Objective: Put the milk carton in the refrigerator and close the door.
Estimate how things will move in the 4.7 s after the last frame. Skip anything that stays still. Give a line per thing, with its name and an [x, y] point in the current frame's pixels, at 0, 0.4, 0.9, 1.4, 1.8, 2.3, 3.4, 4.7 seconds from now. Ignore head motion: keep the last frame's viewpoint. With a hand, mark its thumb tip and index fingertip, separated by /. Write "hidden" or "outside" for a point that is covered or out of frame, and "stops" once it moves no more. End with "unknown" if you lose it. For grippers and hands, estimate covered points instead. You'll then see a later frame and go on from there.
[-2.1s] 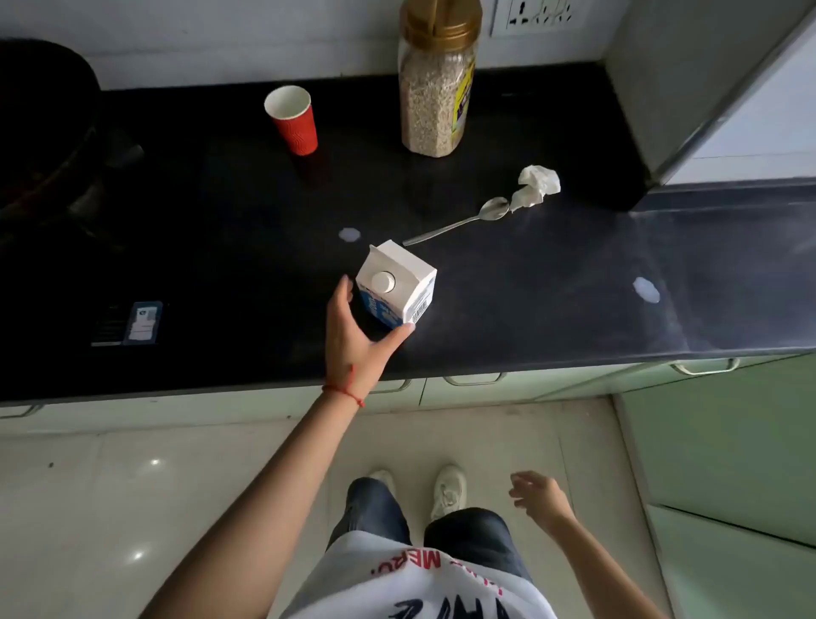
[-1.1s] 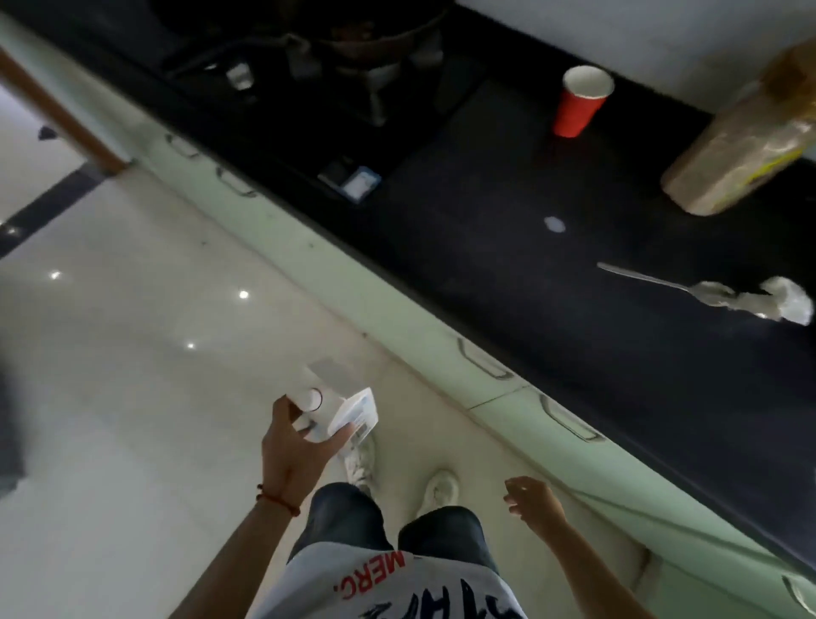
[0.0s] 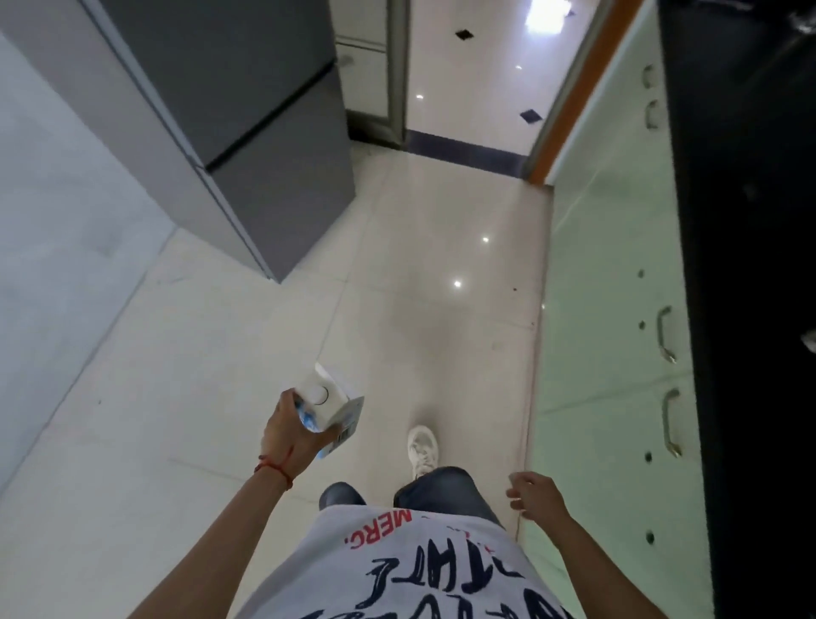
white and blue milk carton: [329, 407] [244, 407] [141, 304] [86, 210] [63, 176] [49, 129] outside outside
grey upper refrigerator door: [217, 66] [217, 66] [217, 66] [217, 66] outside outside outside outside
left hand: [342, 425]/[308, 402] [264, 412]/[223, 413] [158, 305]/[116, 307] [100, 207]/[57, 208] [71, 176]/[35, 168] [45, 128]/[33, 120] [148, 6]/outside outside
right hand: [512, 479]/[507, 484] [430, 333]/[427, 339] [337, 267]/[338, 274] [171, 100]/[183, 89] outside outside outside outside

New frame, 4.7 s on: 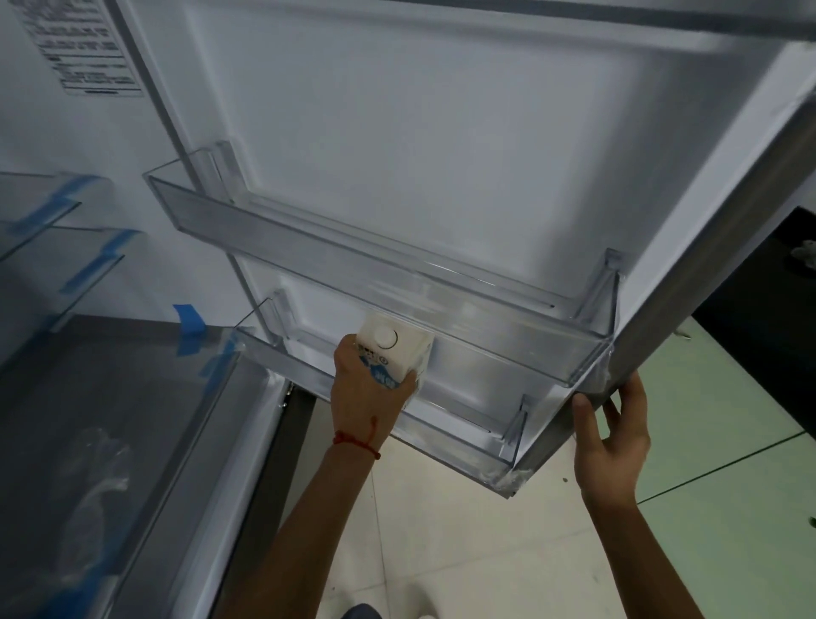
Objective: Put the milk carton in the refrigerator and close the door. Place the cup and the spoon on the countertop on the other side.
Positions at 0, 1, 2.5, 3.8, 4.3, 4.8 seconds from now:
white and blue milk carton: [391, 352] [365, 411] hidden hidden hidden hidden
grey upper refrigerator door: [453, 223] [461, 269] outside outside hidden hidden
left hand: [417, 373]/[370, 339] [449, 509]/[445, 482] outside outside outside outside
right hand: [581, 393]/[614, 354] [575, 475]/[610, 429] outside outside outside unknown

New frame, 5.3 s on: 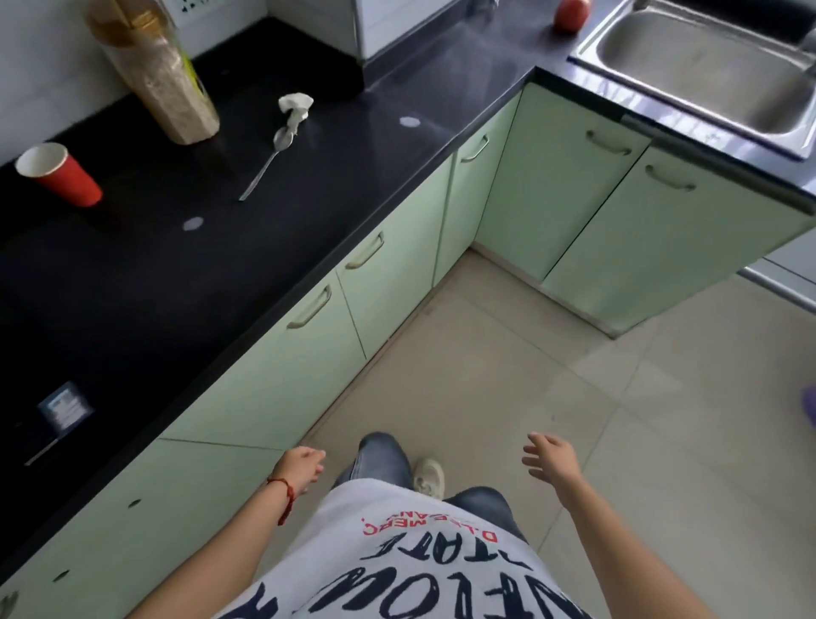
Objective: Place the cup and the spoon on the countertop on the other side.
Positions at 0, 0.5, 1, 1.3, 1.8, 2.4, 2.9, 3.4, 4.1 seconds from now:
metal spoon: [268, 163] [268, 163] [268, 163] [268, 163] [268, 163] [269, 164] [279, 180] [289, 184] [289, 191]
left hand: [322, 452]/[325, 460] [361, 329]/[364, 336] [403, 258]/[410, 258] [405, 283]/[413, 281] [359, 229]/[353, 244] [337, 232]/[315, 239] [296, 203]/[276, 213] [108, 164]/[53, 189] [85, 156]/[37, 180]
right hand: [531, 435]/[523, 439] [534, 330]/[528, 334] [534, 243]/[531, 248] [493, 190]/[495, 190] [416, 162]/[416, 172] [281, 122]/[275, 118] [292, 134]/[286, 140] [298, 141]/[292, 142] [304, 151]/[297, 148]

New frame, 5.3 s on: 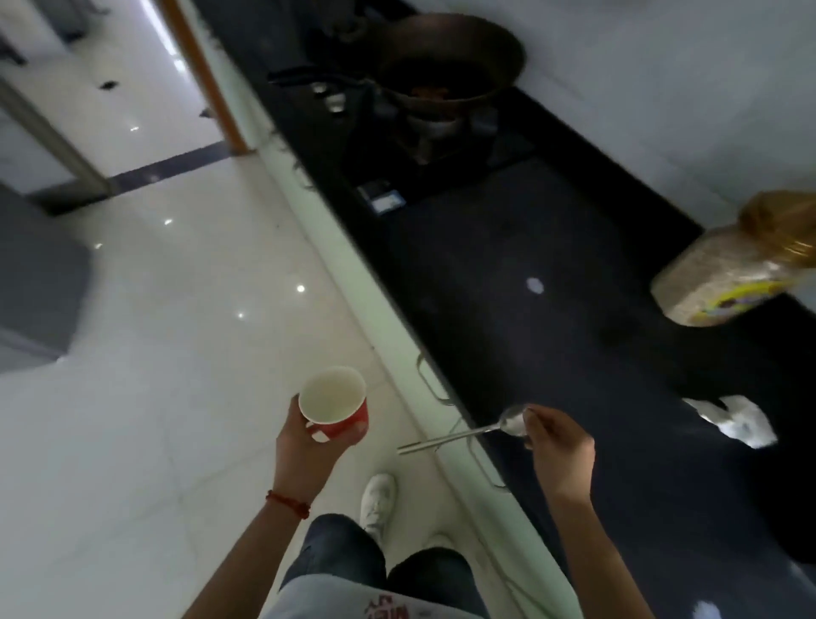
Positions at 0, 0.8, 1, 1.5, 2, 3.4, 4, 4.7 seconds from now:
red paper cup: [334, 403] [41, 409] [40, 339] [24, 256] outside outside outside outside
metal spoon: [468, 434] [250, 353] [242, 323] [184, 212] [142, 141] outside outside outside
left hand: [374, 426]/[334, 391] [72, 406]/[27, 401] [67, 335]/[28, 330] [45, 248]/[12, 249] [6, 129]/outside outside outside outside
right hand: [531, 415]/[523, 411] [274, 329]/[268, 329] [262, 298]/[262, 298] [196, 186]/[194, 187] [152, 117]/[152, 118] outside outside outside

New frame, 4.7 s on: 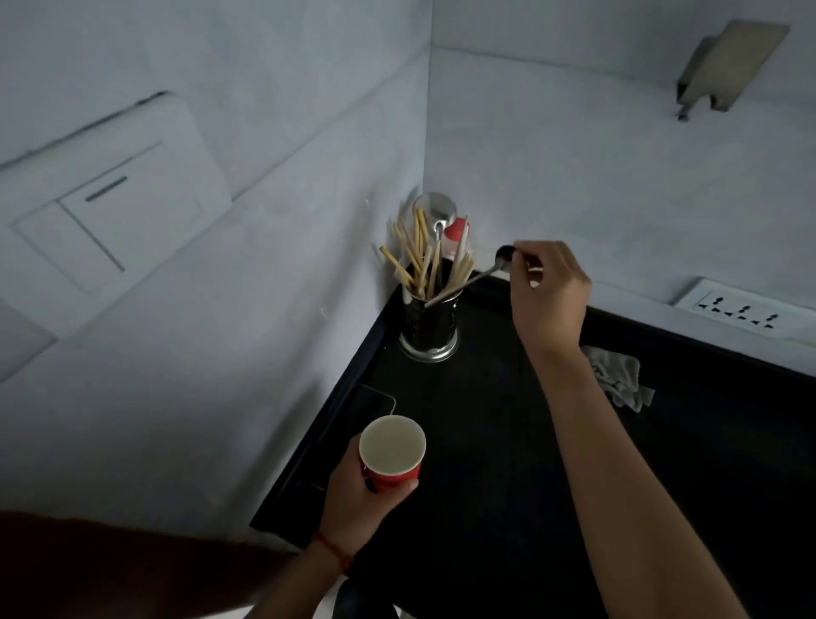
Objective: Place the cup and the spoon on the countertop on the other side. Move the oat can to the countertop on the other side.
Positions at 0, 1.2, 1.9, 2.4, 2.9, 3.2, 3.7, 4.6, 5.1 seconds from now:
red paper cup: [391, 452] [413, 406] [495, 316] [495, 303] [491, 303] [491, 303] [491, 303] hidden hidden
metal spoon: [474, 278] [450, 282] [450, 282] [450, 282] [450, 282] [450, 282] hidden hidden hidden
left hand: [421, 488]/[393, 434] [443, 430]/[417, 385] [516, 328]/[492, 302] [514, 321]/[484, 292] [490, 411]/[488, 394] [486, 466]/[491, 459] outside outside outside
right hand: [521, 254]/[516, 249] [509, 394]/[526, 376] [512, 408]/[523, 403] [512, 408]/[525, 400] [538, 433]/[546, 416] [611, 593]/[623, 570] outside unknown

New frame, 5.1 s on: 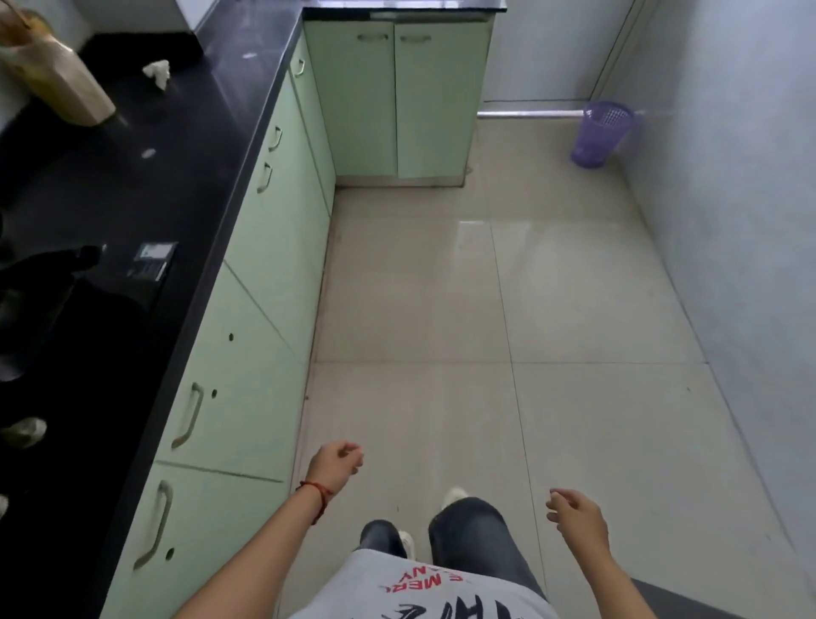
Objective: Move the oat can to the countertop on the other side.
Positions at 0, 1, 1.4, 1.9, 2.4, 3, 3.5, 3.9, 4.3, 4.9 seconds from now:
oat jar with gold lid: [57, 74] [57, 74] [57, 74] [57, 74] [57, 74] [57, 74] [57, 74] [52, 74] [62, 80] [78, 75]
left hand: [359, 452]/[363, 451] [369, 247]/[374, 240] [364, 143]/[366, 137] [336, 144]/[341, 137] [299, 106]/[299, 103] [216, 79]/[210, 86] [125, 61]/[101, 78] [97, 58]/[63, 80] [98, 55]/[58, 79] [109, 62]/[71, 83]
right hand: [553, 499]/[545, 494] [498, 204]/[494, 208] [472, 154]/[469, 157] [408, 85]/[405, 88] [326, 75]/[323, 77] [201, 38]/[196, 36] [85, 32]/[80, 43] [44, 36]/[43, 55] [56, 38]/[55, 58] [83, 25]/[64, 59]

